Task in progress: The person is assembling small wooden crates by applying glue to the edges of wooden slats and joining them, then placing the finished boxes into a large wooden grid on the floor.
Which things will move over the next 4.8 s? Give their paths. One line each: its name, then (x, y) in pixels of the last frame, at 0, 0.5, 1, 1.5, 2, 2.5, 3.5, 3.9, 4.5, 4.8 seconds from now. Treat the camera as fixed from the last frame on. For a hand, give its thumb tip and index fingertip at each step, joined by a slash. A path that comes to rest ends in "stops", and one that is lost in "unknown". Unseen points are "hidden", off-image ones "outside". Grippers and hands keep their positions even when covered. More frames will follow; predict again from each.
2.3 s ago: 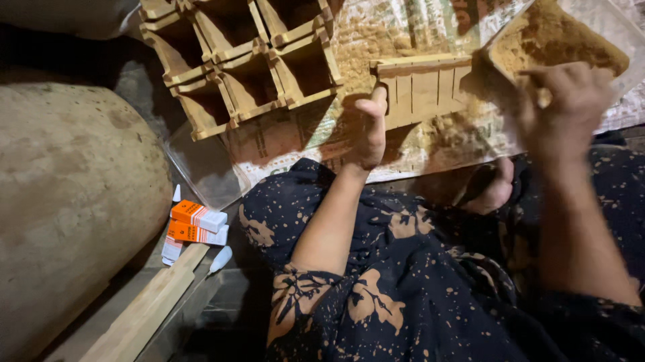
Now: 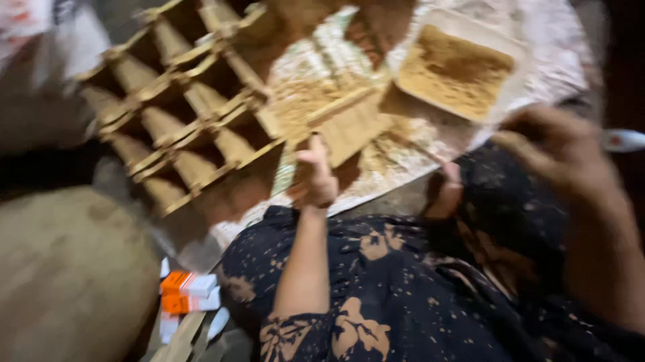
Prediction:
small slatted wooden crate: (349, 125) (343, 127) (354, 120) (358, 124) (366, 122) (362, 125) (368, 122) (361, 126) stops
small white glue bottle: (625, 141) (623, 141) (523, 154) (371, 174) (360, 184) stops
left hand: (328, 167)/(313, 139) (317, 155)/(327, 158) (321, 146)/(333, 133) (320, 144)/(343, 139) (333, 145)/(354, 142) (320, 141)/(348, 117) (330, 144)/(351, 128) stops
right hand: (496, 138)/(498, 134) (600, 145)/(637, 133) (577, 126)/(577, 107) (385, 173)/(382, 165) (371, 184)/(369, 177) (373, 186)/(364, 181) (367, 188)/(366, 187) (369, 188)/(367, 188) (377, 184)/(370, 182) (370, 184)/(369, 185)

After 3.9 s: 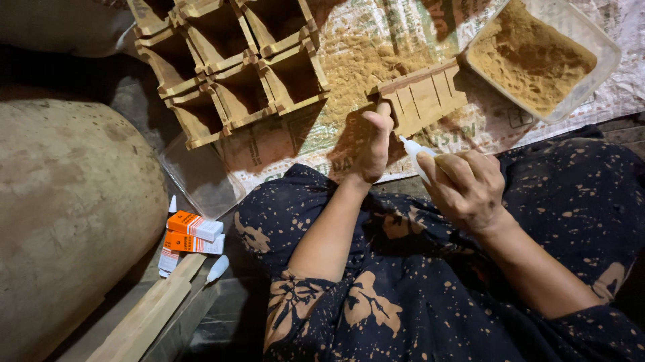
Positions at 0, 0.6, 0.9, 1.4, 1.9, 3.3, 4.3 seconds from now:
small white glue bottle: (421, 158) (426, 154) (424, 156) (431, 153) (440, 146) (472, 132) (421, 159)
left hand: (381, 106)/(404, 99) (376, 110)/(401, 104) (379, 107)/(407, 98) (378, 107)/(407, 102) (376, 111)/(402, 96) (374, 116)/(386, 134) (377, 117)/(400, 109)
right hand: (425, 163)/(423, 163) (433, 161)/(428, 157) (427, 160)/(426, 160) (437, 157)/(428, 154) (448, 154)/(442, 148) (477, 130)/(472, 130) (425, 166)/(418, 164)

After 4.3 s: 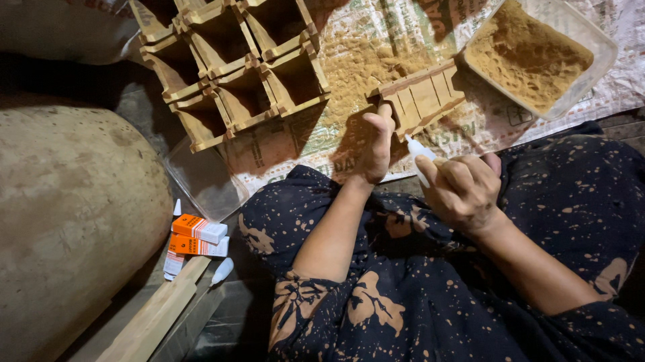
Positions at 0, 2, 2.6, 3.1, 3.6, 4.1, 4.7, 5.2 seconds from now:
small slatted wooden crate: (420, 100) (408, 113) (428, 125) (429, 139) (446, 135) (442, 134) (438, 133) (446, 141)
small white glue bottle: (421, 158) hidden outside hidden hidden hidden hidden hidden
left hand: (377, 118)/(399, 110) (390, 146)/(392, 141) (417, 157)/(439, 142) (442, 171)/(400, 98) (453, 173)/(429, 93) (442, 171)/(422, 96) (437, 169)/(412, 95) (450, 170)/(425, 106)

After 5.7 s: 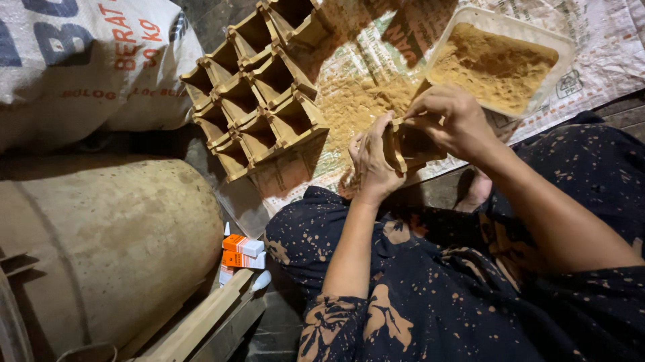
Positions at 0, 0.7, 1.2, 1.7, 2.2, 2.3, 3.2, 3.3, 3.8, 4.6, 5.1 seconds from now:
small slatted wooden crate: (413, 144) (417, 145) (402, 137) (390, 120) (390, 122) (390, 120) (395, 119) (396, 117) (396, 116) (394, 123) (383, 123)
left hand: (406, 154)/(392, 115) (407, 159)/(396, 118) (420, 157)/(364, 114) (406, 145)/(359, 101) (405, 151)/(363, 104) (404, 150)/(362, 103) (409, 147)/(364, 103) (408, 147)/(366, 103) (396, 139)/(367, 104) (402, 150)/(363, 109) (395, 149)/(352, 110)
right hand: (412, 122)/(412, 121) (399, 128)/(405, 115) (475, 77)/(481, 67) (455, 106)/(453, 107) (422, 141)/(422, 131) (422, 135)/(422, 125) (466, 94)/(468, 87) (431, 113)/(433, 116) (399, 142)/(395, 148) (480, 143)/(474, 138) outside

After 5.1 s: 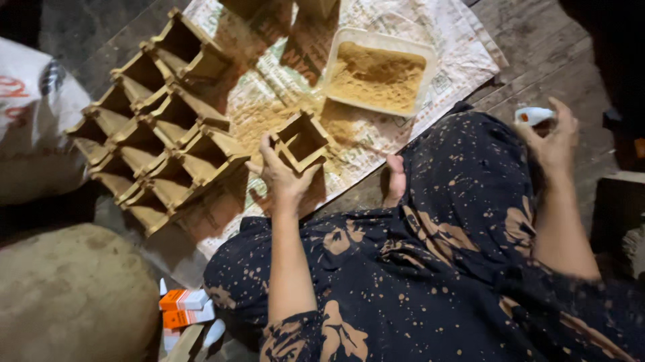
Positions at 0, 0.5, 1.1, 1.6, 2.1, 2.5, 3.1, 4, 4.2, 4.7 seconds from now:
small slatted wooden crate: (299, 142) (306, 152) stops
small white glue bottle: (534, 116) (453, 102) (350, 162) (347, 167) (345, 167) (343, 168) (344, 168) (325, 133) (322, 135) (328, 129)
left hand: (316, 164)/(266, 134) (328, 170)/(271, 145) (329, 174)/(276, 148) stops
right hand: (519, 123)/(546, 103) (453, 107)/(456, 84) (360, 156)/(361, 146) (358, 157)/(360, 153) (357, 155)/(358, 155) (356, 157)/(356, 155) (356, 157)/(357, 156) (340, 123)/(342, 120) (342, 124)/(338, 121) (342, 116)/(349, 119)

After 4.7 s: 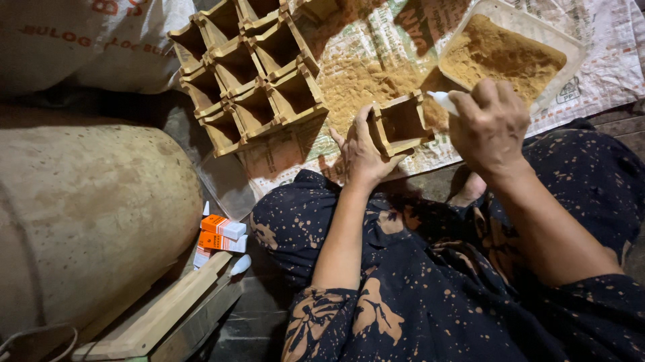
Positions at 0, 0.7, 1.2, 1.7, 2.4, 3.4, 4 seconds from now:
small white glue bottle: (447, 102) (422, 113) (417, 116) (421, 114) (426, 125) (420, 150) (426, 145)
left hand: (409, 155)/(371, 107) (389, 143)/(384, 102) (412, 146)/(386, 107) (414, 147)/(385, 108) (392, 151)/(380, 104) (384, 157)/(377, 104) (402, 155)/(376, 103)
right hand: (454, 94)/(460, 99) (428, 108)/(436, 104) (432, 115)/(427, 114) (437, 113)/(432, 113) (432, 117)/(434, 116) (429, 134)/(425, 142) (434, 128)/(440, 129)

